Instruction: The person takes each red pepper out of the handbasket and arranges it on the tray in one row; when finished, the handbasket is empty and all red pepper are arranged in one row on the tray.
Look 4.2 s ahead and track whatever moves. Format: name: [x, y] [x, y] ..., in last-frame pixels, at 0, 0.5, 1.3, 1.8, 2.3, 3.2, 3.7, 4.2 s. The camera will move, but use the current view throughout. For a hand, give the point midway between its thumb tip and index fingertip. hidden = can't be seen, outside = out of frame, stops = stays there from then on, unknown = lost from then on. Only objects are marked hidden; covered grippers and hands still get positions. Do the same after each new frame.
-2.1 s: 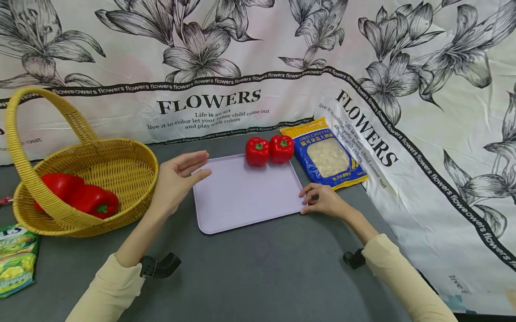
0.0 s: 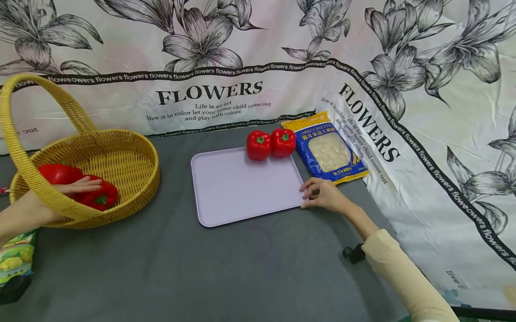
red bell pepper: [97, 195] [97, 193] [97, 193] [90, 187] [87, 188] hidden hidden hidden
left hand: [104, 199] [108, 188] [113, 193] [107, 184] [104, 185] unknown

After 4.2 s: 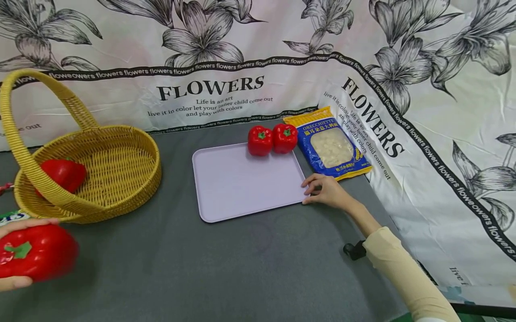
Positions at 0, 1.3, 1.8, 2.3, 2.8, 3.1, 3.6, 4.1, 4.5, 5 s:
red bell pepper: hidden [176, 203] [190, 186] [200, 170] [208, 156] [210, 150] [221, 147] stops

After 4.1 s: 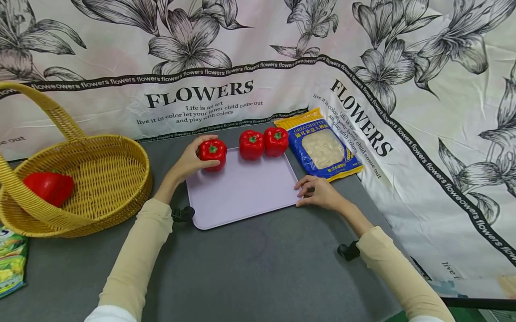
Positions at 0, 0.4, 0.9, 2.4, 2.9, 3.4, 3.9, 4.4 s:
red bell pepper: [212, 155] [213, 153] [214, 153] [226, 147] stops
left hand: [222, 149] [215, 150] [214, 149] [226, 141] [224, 141] [219, 142] [201, 148] [163, 160]

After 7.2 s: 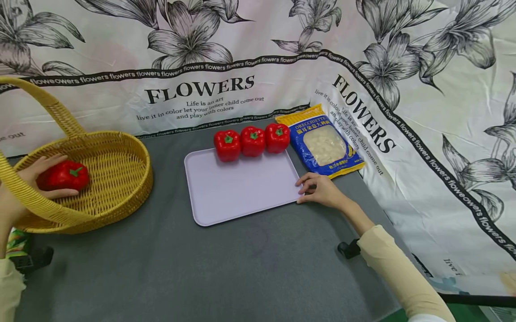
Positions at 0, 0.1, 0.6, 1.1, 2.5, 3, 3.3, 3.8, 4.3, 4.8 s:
red bell pepper: [64, 178] [66, 178] [64, 179] [57, 179] hidden hidden hidden [79, 249] [134, 228] [163, 199]

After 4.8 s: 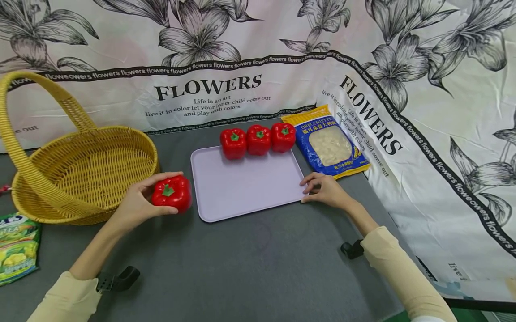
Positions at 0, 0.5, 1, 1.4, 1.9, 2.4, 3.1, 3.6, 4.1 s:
red bell pepper: [172, 194] [194, 173] [198, 161] [201, 157] [202, 159] [205, 157] [207, 152] [207, 150] hidden
left hand: [184, 189] [205, 168] [208, 154] [211, 150] [209, 155] [207, 154] [209, 149] [209, 147] unknown

